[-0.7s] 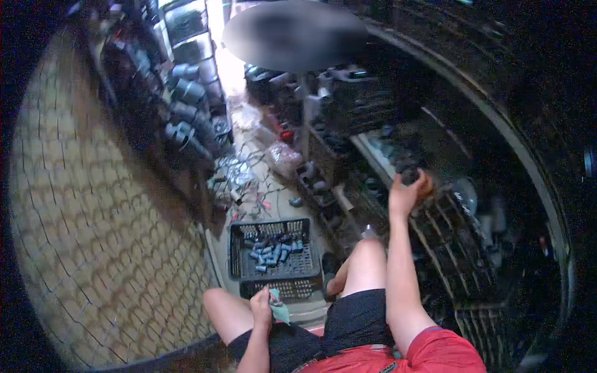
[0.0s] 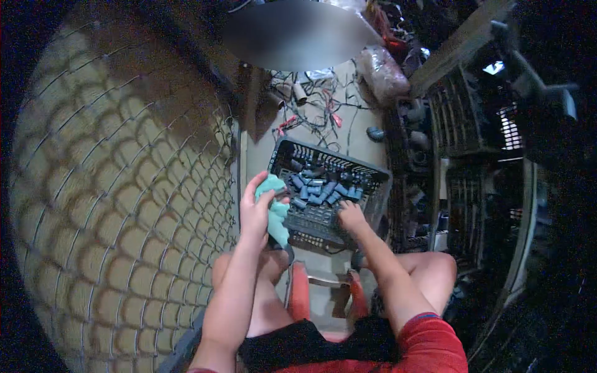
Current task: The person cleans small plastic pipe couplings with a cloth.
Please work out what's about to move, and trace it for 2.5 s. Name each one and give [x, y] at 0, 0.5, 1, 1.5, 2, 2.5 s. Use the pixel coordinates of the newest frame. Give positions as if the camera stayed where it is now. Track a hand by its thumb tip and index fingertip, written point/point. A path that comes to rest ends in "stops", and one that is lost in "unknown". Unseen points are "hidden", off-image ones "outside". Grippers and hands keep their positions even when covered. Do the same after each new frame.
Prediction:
green cloth: [275, 209] [288, 205] [305, 213] [324, 224] [345, 328] outside
blue-grey plastic pipe coupling: [358, 194] [358, 194] [361, 194] [356, 218] [368, 328] outside
left hand: [271, 192]/[265, 173] [287, 192]/[283, 177] [306, 209]/[305, 193] [324, 206]/[326, 191] [345, 339]/[361, 338] outside
right hand: [341, 216]/[341, 214] [348, 208]/[349, 205] [355, 211]/[355, 204] [367, 212]/[356, 211] [370, 334]/[375, 319] outside

